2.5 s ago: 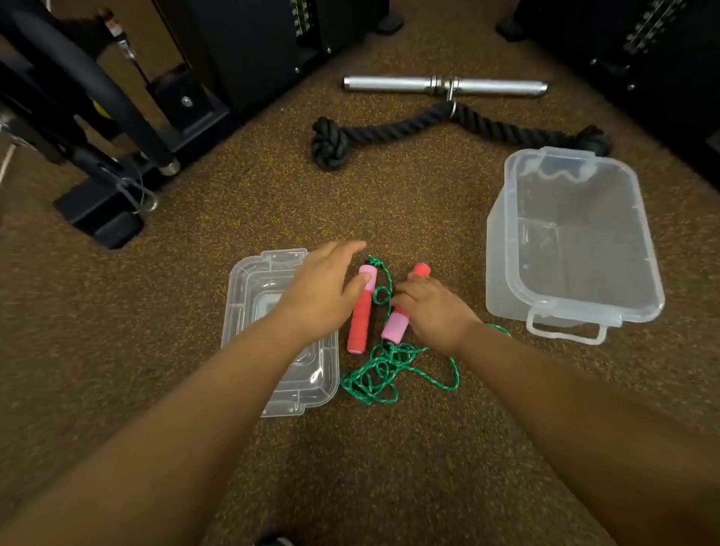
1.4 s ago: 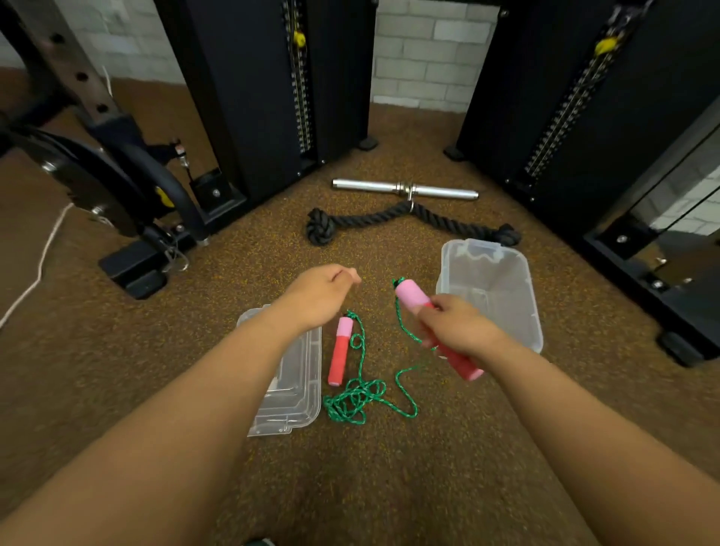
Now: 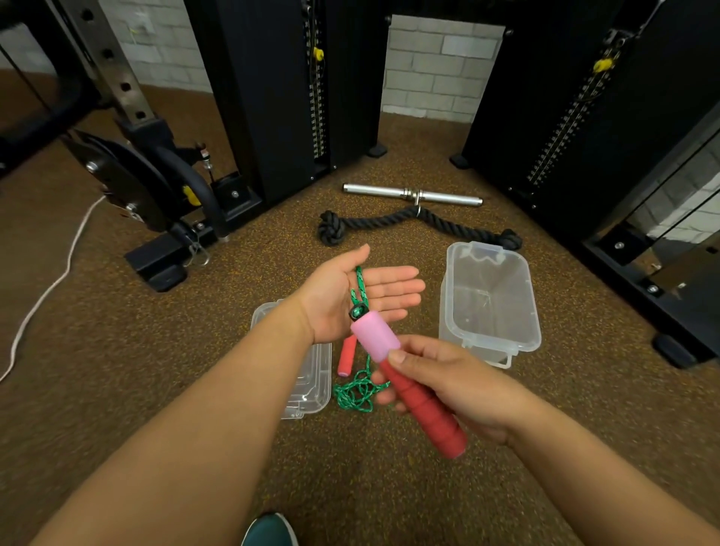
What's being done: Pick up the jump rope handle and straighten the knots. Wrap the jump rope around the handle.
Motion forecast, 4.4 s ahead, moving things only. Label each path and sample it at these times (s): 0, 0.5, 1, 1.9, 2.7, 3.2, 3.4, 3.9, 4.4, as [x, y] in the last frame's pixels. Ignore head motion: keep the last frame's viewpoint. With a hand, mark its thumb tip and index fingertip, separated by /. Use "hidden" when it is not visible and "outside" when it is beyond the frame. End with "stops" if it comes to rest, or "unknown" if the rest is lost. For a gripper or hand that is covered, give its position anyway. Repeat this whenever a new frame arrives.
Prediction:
green jump rope with pink and red handles: [375, 335] [375, 351] [377, 360] [369, 325] [369, 350] [374, 322] [374, 310] [359, 338] [364, 345]
left hand: [372, 250]/[416, 282] [387, 261]/[420, 281] [423, 281]/[454, 318] [379, 236]/[409, 258] [430, 284]/[443, 335] [398, 228]/[395, 254] [376, 225]/[405, 235] [400, 270]/[408, 309] [424, 291]/[430, 323]
right hand: [386, 356]/[370, 357] [373, 383]/[376, 359] [433, 308]/[412, 269] [426, 298]/[419, 321] [438, 258]/[433, 286] [419, 292]/[410, 312] [397, 316]/[390, 330] [411, 290]/[409, 316] [425, 271]/[429, 299]

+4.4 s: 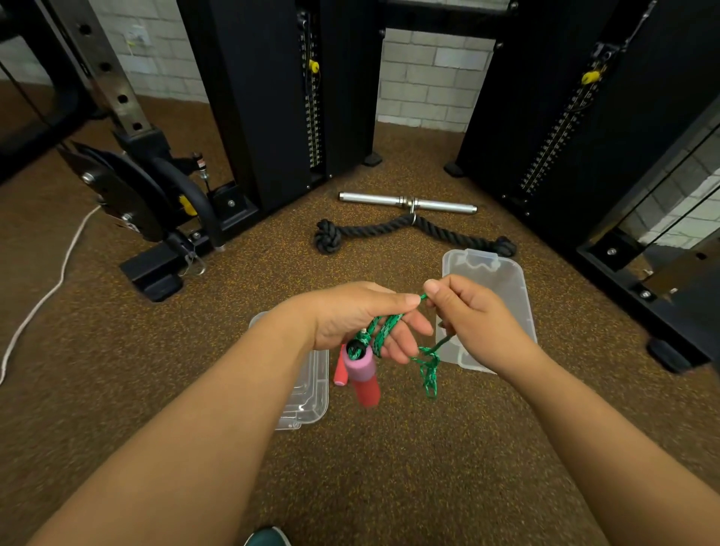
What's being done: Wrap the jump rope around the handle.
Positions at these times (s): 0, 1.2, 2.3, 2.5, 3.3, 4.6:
green jump rope with pink and red handles: [361, 355] [367, 348] [373, 340] [358, 325] [389, 319] [373, 332]
left hand: [420, 300]/[427, 332] [424, 300]/[422, 323] [411, 293]/[420, 308] [394, 288]/[397, 303] [416, 248]/[449, 264] [428, 302]/[435, 325]
right hand: [422, 281]/[425, 308] [428, 267]/[421, 286] [404, 300]/[400, 310] [412, 300]/[411, 311] [418, 287]/[407, 295] [436, 266]/[431, 280]

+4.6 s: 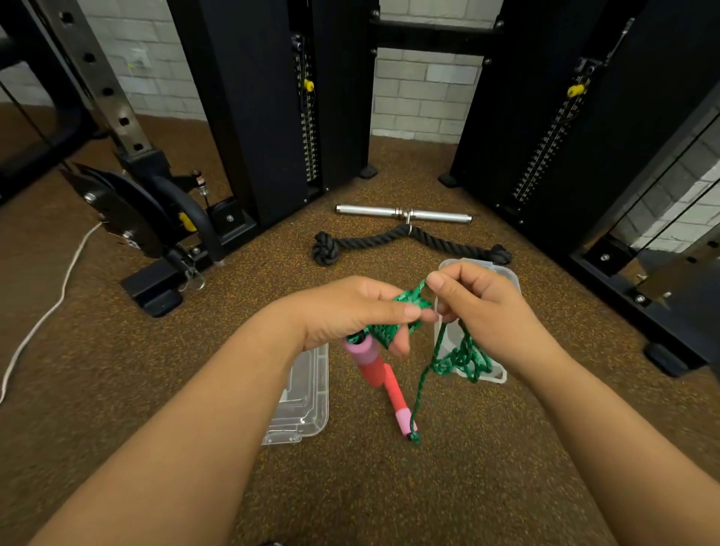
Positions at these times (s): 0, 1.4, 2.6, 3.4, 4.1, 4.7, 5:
green jump rope with pink and red handles: [369, 343] [368, 299] [403, 272] [385, 266] [399, 287] [358, 285] [378, 282]
left hand: [421, 312]/[428, 335] [385, 245]/[404, 239] [387, 269]/[388, 288] [379, 261]/[371, 285] [406, 286]/[410, 303] [373, 215]/[406, 219] [388, 253]/[410, 259]
right hand: [428, 277]/[424, 291] [383, 322]/[391, 338] [451, 266]/[435, 251] [443, 286]/[432, 284] [442, 263]/[431, 266] [390, 312]/[383, 322] [375, 320]/[394, 338]

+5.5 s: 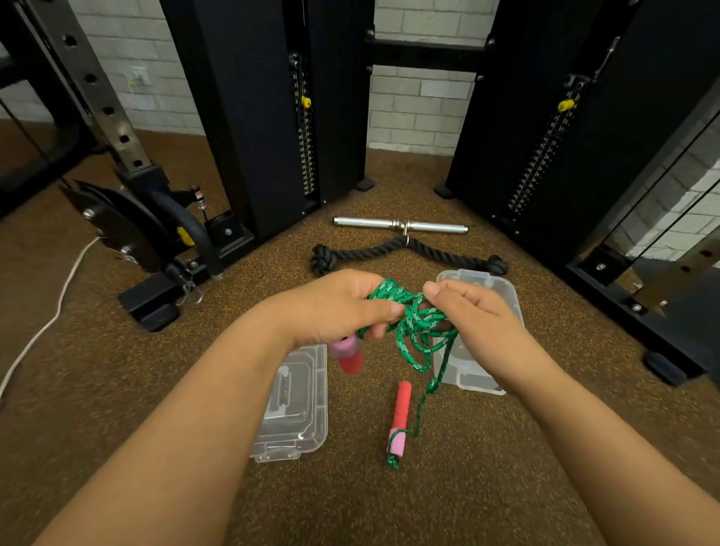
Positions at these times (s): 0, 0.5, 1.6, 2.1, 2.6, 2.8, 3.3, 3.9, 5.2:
green jump rope with pink and red handles: [407, 312] [389, 293] [378, 282] [388, 306] [373, 283] [371, 274] [371, 272] [385, 281] [400, 317]
left hand: [400, 312]/[389, 324] [379, 279]/[370, 295] [377, 278]/[371, 293] [395, 285]/[382, 302] [374, 281]/[368, 296] [369, 268]/[371, 280] [371, 267]/[371, 284] [388, 283]/[383, 300] [412, 304]/[422, 320]
right hand: [421, 286]/[413, 315] [431, 298]/[427, 293] [456, 288]/[449, 290] [418, 302]/[415, 279] [425, 324]/[415, 302] [424, 323]/[415, 309] [444, 322]/[437, 304] [438, 292]/[419, 296] [420, 299]/[433, 296]

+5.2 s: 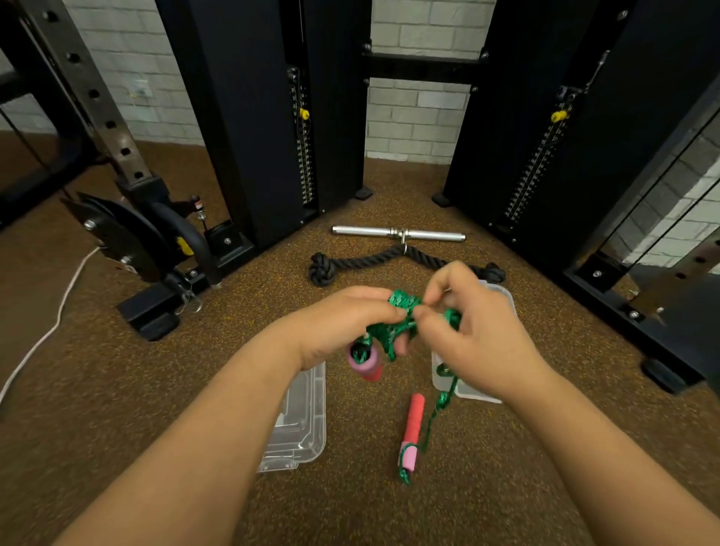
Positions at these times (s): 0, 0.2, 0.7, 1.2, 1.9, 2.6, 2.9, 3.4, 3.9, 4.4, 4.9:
green jump rope with pink and red handles: [394, 326] [410, 325] [395, 304] [378, 301] [388, 308] [371, 302] [364, 303] [399, 321] [403, 309] [401, 319] [395, 313]
left hand: [406, 313]/[415, 329] [426, 353]/[415, 355] [405, 307]/[399, 324] [388, 291]/[371, 315] [404, 304]/[384, 326] [381, 293]/[373, 311] [373, 292]/[371, 310] [412, 317]/[408, 328] [416, 328]/[417, 325] [421, 305]/[433, 288] [402, 283]/[429, 274]
right hand: [413, 309]/[425, 306] [438, 273]/[450, 279] [420, 308]/[415, 312] [398, 341]/[392, 338] [403, 316]/[404, 308] [418, 312]/[405, 309] [434, 302]/[451, 307] [400, 350]/[385, 304] [407, 323]/[398, 324] [412, 321]/[394, 325] [403, 324]/[390, 330]

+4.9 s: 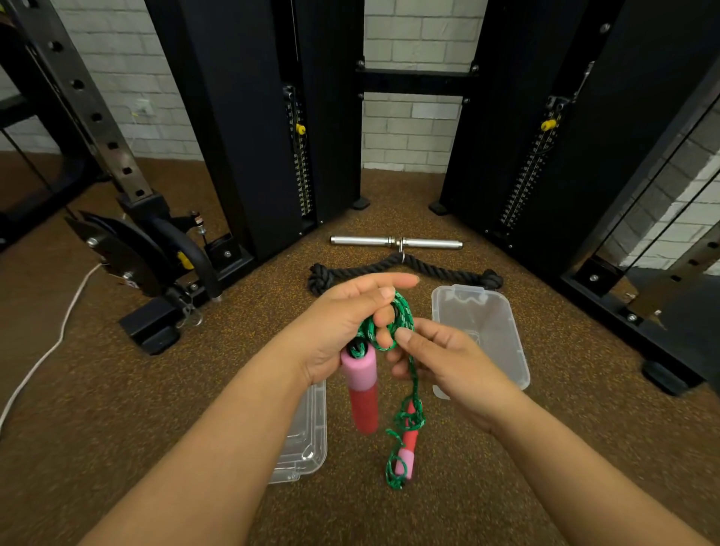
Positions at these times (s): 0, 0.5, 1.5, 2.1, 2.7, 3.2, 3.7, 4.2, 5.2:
green jump rope with pink and red handles: [388, 323] [377, 325] [381, 317] [359, 305] [344, 296] [387, 317] [370, 305] [341, 285] [345, 290]
left hand: [393, 294]/[419, 285] [392, 283]/[359, 238] [377, 285]/[387, 259] [344, 270]/[370, 267] [328, 263]/[350, 257] [381, 276]/[406, 279] [358, 268]/[383, 267] [325, 253]/[346, 247] [328, 255]/[351, 251]
right hand: [396, 334]/[384, 340] [360, 374]/[365, 377] [431, 310]/[400, 321] [442, 320]/[426, 305] [437, 329]/[449, 325] [397, 330]/[375, 336] [421, 345]/[406, 322] [456, 295]/[432, 295] [455, 321]/[440, 366]

